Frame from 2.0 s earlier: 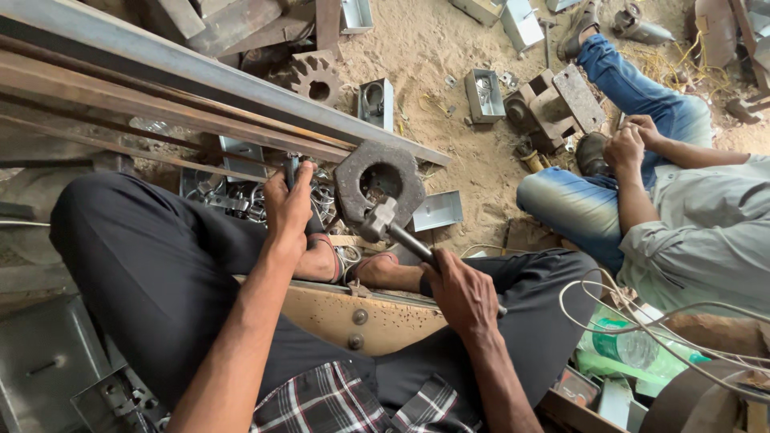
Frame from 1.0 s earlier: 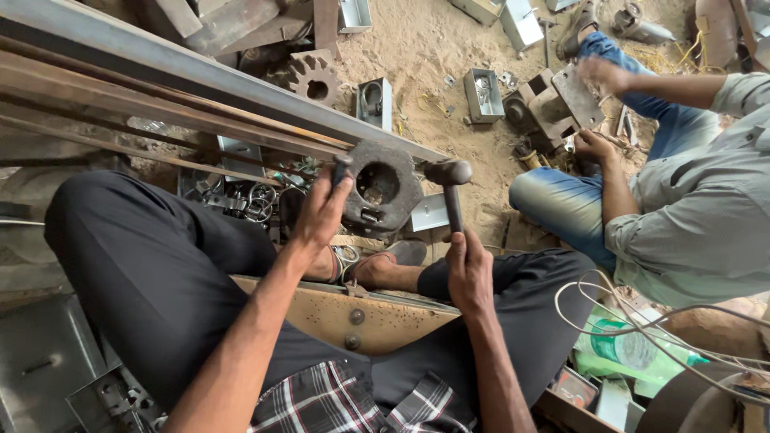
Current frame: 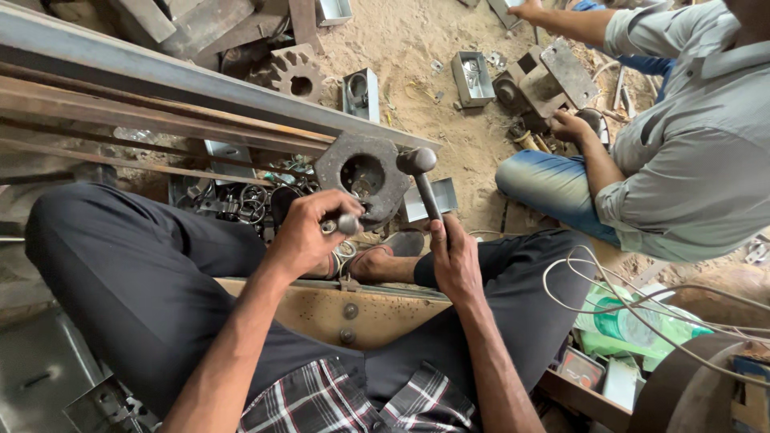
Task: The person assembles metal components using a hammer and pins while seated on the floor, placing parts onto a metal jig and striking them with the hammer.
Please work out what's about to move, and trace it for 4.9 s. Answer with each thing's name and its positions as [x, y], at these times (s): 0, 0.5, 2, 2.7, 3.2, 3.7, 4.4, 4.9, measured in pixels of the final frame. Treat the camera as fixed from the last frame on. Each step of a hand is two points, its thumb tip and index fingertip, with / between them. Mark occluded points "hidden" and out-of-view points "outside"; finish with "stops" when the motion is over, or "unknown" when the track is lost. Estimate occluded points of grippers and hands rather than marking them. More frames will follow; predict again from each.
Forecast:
hammer: [430, 200] [424, 204] [426, 199] [423, 201] [438, 254] [487, 243] [472, 266] [468, 264]
steel chisel: [342, 224] [344, 259] [365, 270] [367, 268] [372, 266] [365, 267] [337, 273] [339, 314]
left hand: [357, 229]/[356, 213] [360, 263]/[361, 221] [374, 270]/[382, 239] [376, 272]/[386, 230] [376, 275]/[381, 206] [373, 275]/[376, 210] [351, 266]/[355, 236] [350, 309]/[350, 296]
right hand: [435, 220]/[431, 226] [430, 222]/[429, 228] [431, 219]/[428, 226] [430, 220]/[427, 226] [453, 281]/[440, 302] [493, 283]/[470, 296] [478, 283]/[460, 300] [474, 282]/[457, 299]

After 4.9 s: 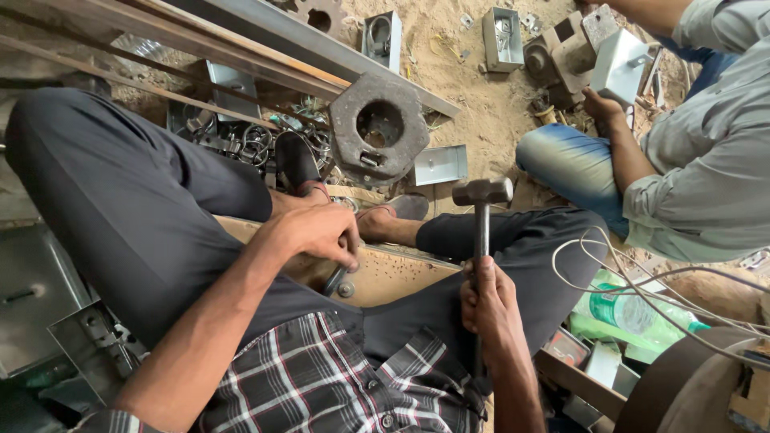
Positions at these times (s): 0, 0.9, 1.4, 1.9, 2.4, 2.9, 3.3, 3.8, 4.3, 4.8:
hammer: [482, 238] [478, 237] [476, 238] [480, 237] [479, 236] [454, 170] [431, 178] stops
steel chisel: [338, 272] [334, 279] [334, 279] [334, 279] [334, 279] [334, 268] [338, 183] [387, 117] [414, 132] [408, 128]
left hand: [348, 268]/[350, 255] [400, 211]/[401, 200] [377, 168]/[374, 160] [372, 163]/[381, 134] [373, 162]/[373, 154] [331, 291]/[321, 262] [337, 195]/[341, 183] [386, 139]/[387, 118] [402, 153]/[407, 135] [396, 145]/[393, 127]
right hand: [486, 257]/[464, 272] [481, 257]/[459, 273] [480, 256]/[457, 271] [483, 258]/[460, 272] [485, 257]/[460, 271] [461, 188]/[447, 209] [438, 193]/[420, 212] [437, 191]/[418, 211] stops

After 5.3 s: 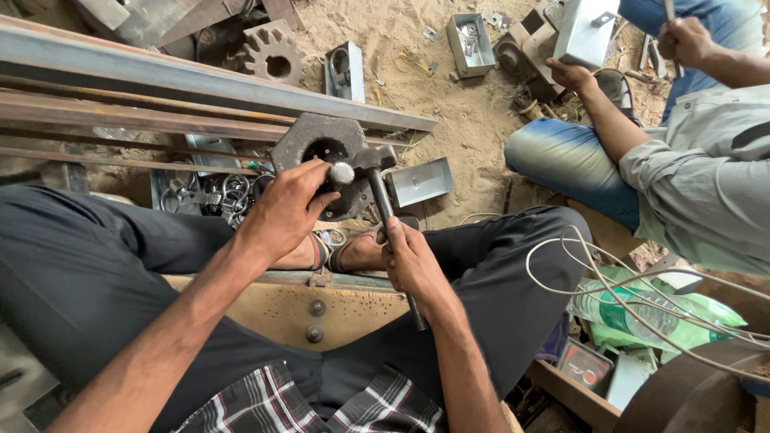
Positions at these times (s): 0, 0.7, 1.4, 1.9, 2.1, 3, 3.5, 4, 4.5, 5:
hammer: [384, 207] [384, 207] [393, 202] [389, 232] [435, 259] [397, 237] [402, 206] [337, 224] [442, 233] [392, 238]
steel chisel: [339, 178] [330, 175] [345, 213] [326, 196] [323, 196] [317, 195] [324, 196] [308, 195] [323, 194] [287, 175]
left hand: [341, 196]/[341, 180] [334, 192]/[327, 172] [337, 221]/[347, 201] [336, 212]/[337, 189] [334, 213]/[335, 188] [338, 212]/[335, 184] [337, 212]/[336, 186] [333, 207]/[335, 178] [342, 209]/[336, 183] [296, 155]/[307, 190]
right hand: [393, 220]/[379, 244] [393, 220]/[380, 244] [394, 222]/[391, 245] [389, 264]/[402, 268] [417, 286]/[413, 289] [392, 271]/[407, 284] [401, 245]/[409, 262] [350, 269]/[370, 247] [422, 253]/[420, 259] [401, 253]/[381, 276]

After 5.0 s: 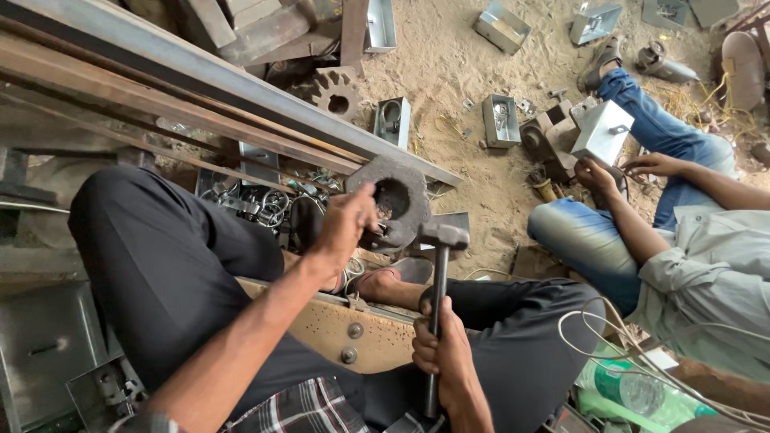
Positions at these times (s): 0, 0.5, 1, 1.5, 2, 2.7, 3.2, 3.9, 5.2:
hammer: [439, 280] [447, 279] [455, 281] [456, 281] [452, 286] [441, 276] [436, 260] [428, 247] [408, 255]
steel chisel: [365, 207] [366, 303] [347, 319] [328, 334] stops
left hand: [369, 189]/[368, 220] [399, 297]/[396, 301] [359, 327]/[356, 321] [383, 245]/[381, 225] [379, 232]/[384, 224] [366, 219]/[376, 225] [384, 259]/[389, 226] [383, 253]/[388, 223] [382, 255]/[382, 224]
right hand: [445, 295]/[422, 313] [448, 290]/[428, 305] [451, 292]/[430, 306] [452, 293]/[433, 308] [445, 296]/[425, 312] [449, 290]/[429, 305] [438, 288]/[433, 306] [434, 277]/[436, 288] [416, 280]/[423, 288]

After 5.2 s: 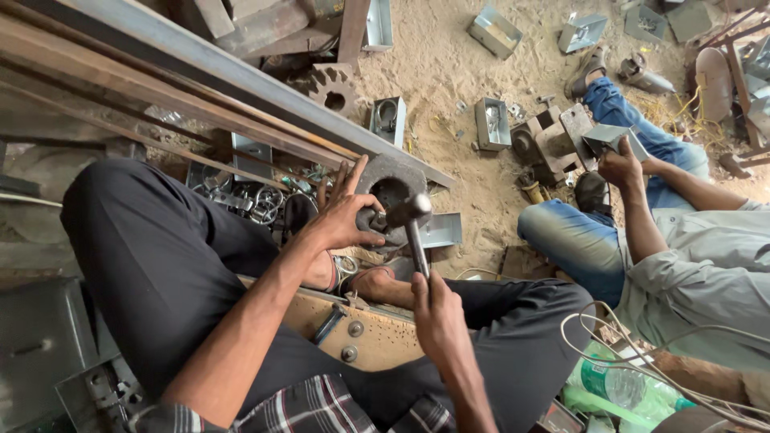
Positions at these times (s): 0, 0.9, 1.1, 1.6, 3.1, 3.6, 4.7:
hammer: [416, 248] [462, 232] [460, 230] [401, 220] [411, 215] [411, 215] [454, 145]
small metal hinge piece with pin: [378, 223] [376, 217] [384, 196] [379, 182] [406, 233] [397, 206] [400, 161]
left hand: [379, 248]/[379, 217] [379, 237]/[379, 218] [386, 203]/[379, 197] [372, 186]/[375, 176] [401, 237]/[400, 231] [396, 219]/[393, 214] [390, 187]/[402, 154]
right hand: [415, 273]/[422, 282] [458, 261]/[452, 284] [454, 256]/[444, 265] [394, 246]/[418, 227] [398, 245]/[402, 229] [386, 253]/[423, 212] [458, 203]/[462, 164]

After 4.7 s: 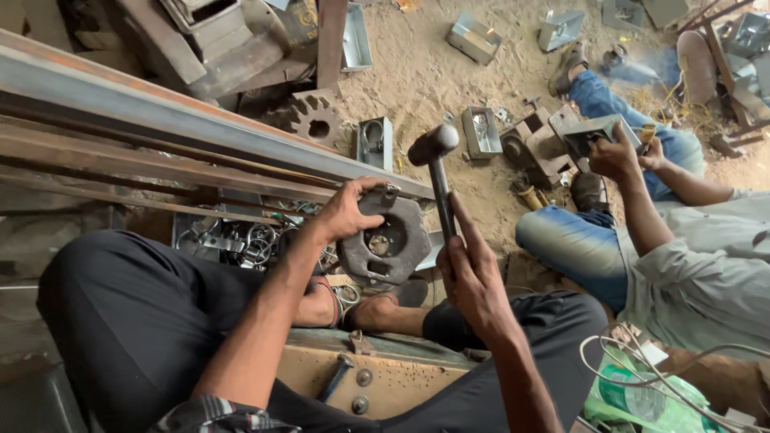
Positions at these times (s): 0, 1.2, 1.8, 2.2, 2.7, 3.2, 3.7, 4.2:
hammer: [443, 198] [447, 188] [435, 200] [432, 201] [417, 219] [420, 224] [436, 246] [385, 256]
small metal hinge piece with pin: [390, 195] [389, 197] [391, 196] [391, 198] [386, 201] [384, 202] [378, 192] [348, 238]
left hand: [384, 222]/[391, 187] [379, 224]/[387, 188] [379, 221]/[387, 188] [379, 222]/[387, 189] [377, 220]/[388, 191] [375, 220]/[383, 190] [386, 210]/[383, 183] [341, 248]/[351, 237]
right hand: [454, 242]/[453, 199] [456, 214]/[448, 187] [457, 221]/[454, 188] [452, 232]/[455, 195] [425, 246]/[424, 212] [428, 264]/[430, 222] [438, 282]/[451, 243] [385, 290]/[411, 258]

